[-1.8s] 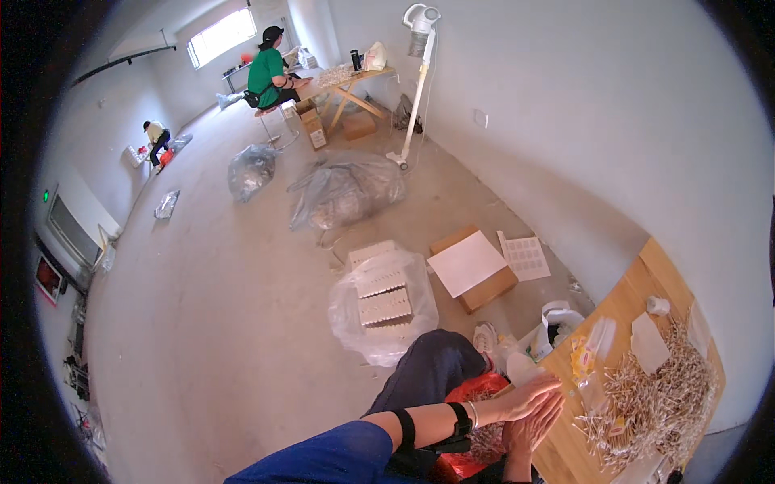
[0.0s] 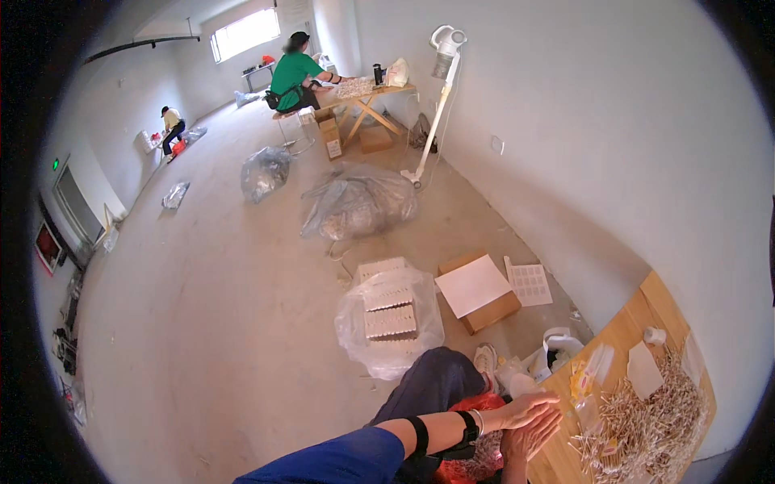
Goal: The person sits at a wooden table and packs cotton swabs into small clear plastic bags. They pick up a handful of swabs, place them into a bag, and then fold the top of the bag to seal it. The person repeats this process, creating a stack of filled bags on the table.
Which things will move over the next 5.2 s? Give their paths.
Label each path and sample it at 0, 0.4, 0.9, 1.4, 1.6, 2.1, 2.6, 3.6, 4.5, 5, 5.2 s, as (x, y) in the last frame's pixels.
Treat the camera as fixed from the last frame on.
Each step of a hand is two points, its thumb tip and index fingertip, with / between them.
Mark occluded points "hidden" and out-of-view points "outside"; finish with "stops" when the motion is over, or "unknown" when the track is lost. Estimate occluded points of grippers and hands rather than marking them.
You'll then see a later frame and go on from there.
left hand: (545, 407)/(556, 400) (550, 406)/(558, 402) (547, 407)/(555, 404) (548, 404)/(556, 398) (546, 405)/(555, 399) (546, 408)/(554, 401) (501, 390)/(536, 376) (499, 397)/(529, 377) (508, 404)/(533, 381) (516, 398)/(534, 379) (519, 396)/(533, 380)

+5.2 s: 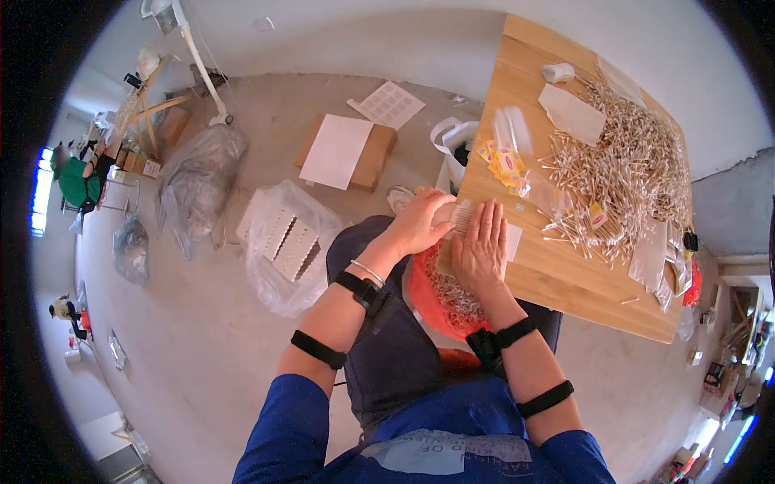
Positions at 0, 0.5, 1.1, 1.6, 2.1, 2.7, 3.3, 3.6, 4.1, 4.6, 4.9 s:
left hand: (451, 226)/(453, 199) (450, 228)/(454, 200) (450, 230)/(454, 199) (443, 243)/(457, 202) (442, 241)/(457, 201) (441, 240)/(453, 200) (441, 227)/(447, 197) (436, 231)/(438, 211) (449, 219)/(441, 220) (446, 216)/(434, 218) (431, 205)/(424, 183)

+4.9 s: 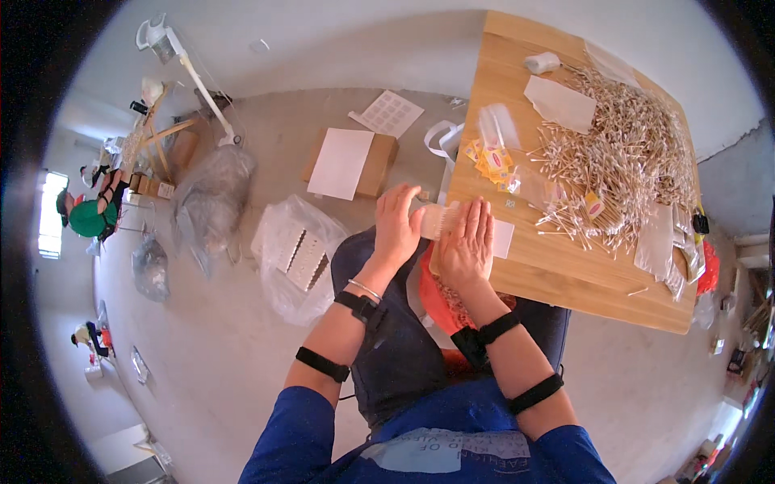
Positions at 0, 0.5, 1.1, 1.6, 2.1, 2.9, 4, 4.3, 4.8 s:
left hand: (424, 209)/(415, 188) (439, 220)/(421, 195) (428, 206)/(421, 207) (428, 207)/(425, 203) (422, 214)/(420, 214) (420, 217)/(422, 217) (421, 216)/(419, 216) (414, 217)/(415, 217) (421, 218)/(420, 218)
right hand: (446, 234)/(471, 202) (448, 232)/(473, 201) (438, 233)/(457, 201) (433, 233)/(453, 202) (431, 228)/(453, 200) stops

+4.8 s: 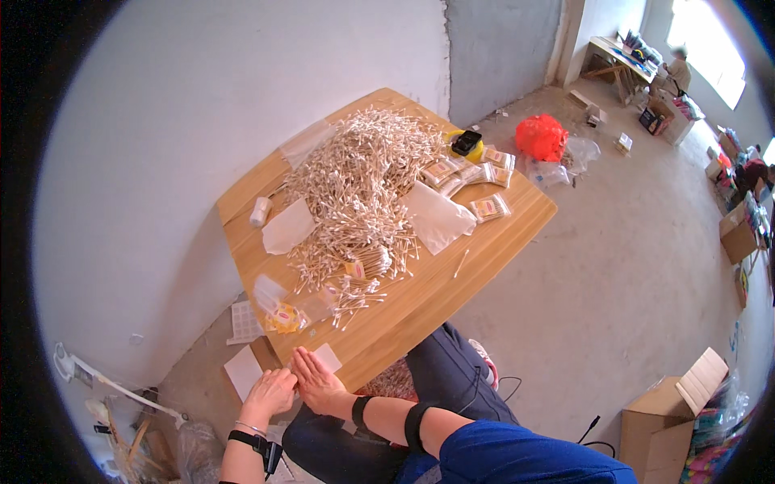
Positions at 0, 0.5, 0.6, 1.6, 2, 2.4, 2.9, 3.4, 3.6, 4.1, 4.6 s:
left hand: (290, 387)/(291, 387) (295, 388)/(295, 387) (296, 389)/(296, 389) (302, 377)/(299, 372) (306, 373)/(306, 369) (309, 377)/(305, 372) (295, 372)/(300, 369) (296, 366)/(290, 366) (304, 360)/(302, 362) (286, 385)/(288, 388) (302, 359)/(300, 361)

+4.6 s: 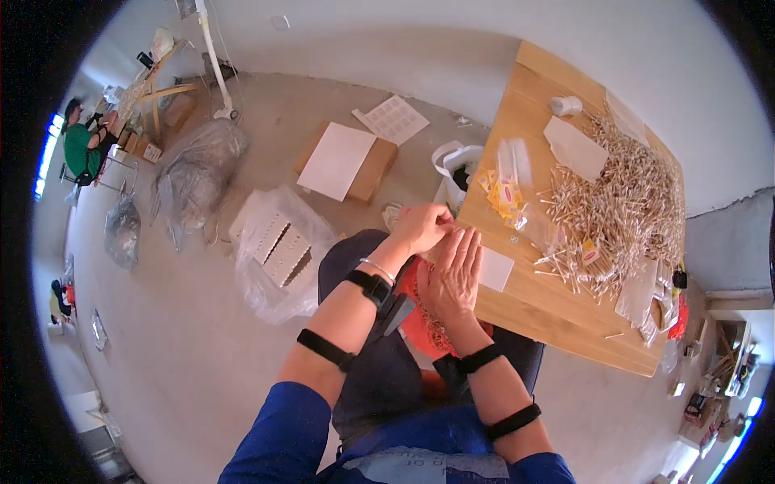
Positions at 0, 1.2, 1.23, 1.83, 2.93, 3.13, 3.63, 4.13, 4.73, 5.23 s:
left hand: (454, 227)/(446, 225) (442, 236)/(442, 233) (442, 236)/(442, 234) (445, 235)/(446, 233) (448, 242)/(450, 238) (431, 231)/(437, 229) (427, 219)/(443, 221) (438, 222)/(443, 225) stops

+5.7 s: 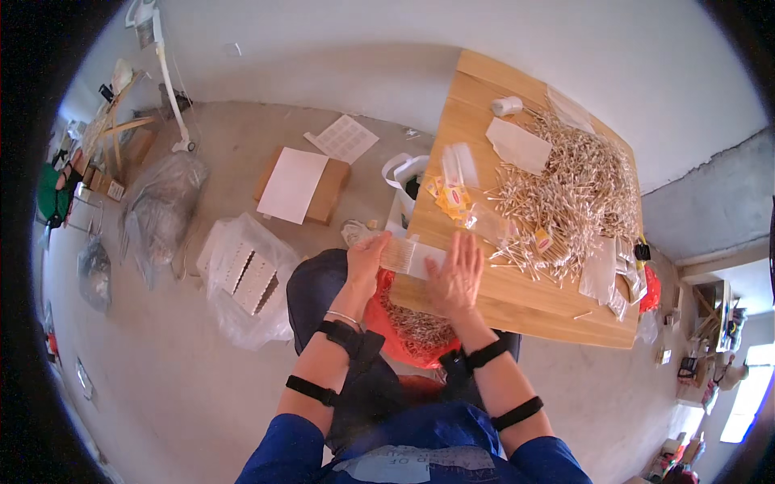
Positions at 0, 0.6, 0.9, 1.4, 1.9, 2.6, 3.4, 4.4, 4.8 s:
small yellow label: hidden hidden (460, 202) (466, 231) (413, 285) (418, 258) (411, 255) (400, 250) (398, 255)
left hand: (386, 235)/(389, 235) (385, 235)/(385, 237) (385, 236)/(384, 236) (347, 239)/(324, 229) (410, 285)/(411, 283) (385, 226)/(363, 220) (388, 227)/(377, 240) (388, 227)/(379, 239) (388, 231)/(372, 216)
right hand: (425, 261)/(460, 232) (452, 200)/(466, 195) (453, 203)/(464, 195) (461, 239)/(468, 227) (422, 293)/(425, 284) (426, 256)/(427, 264) (423, 252)/(428, 259) (406, 254)/(412, 257) (484, 259)/(501, 245)

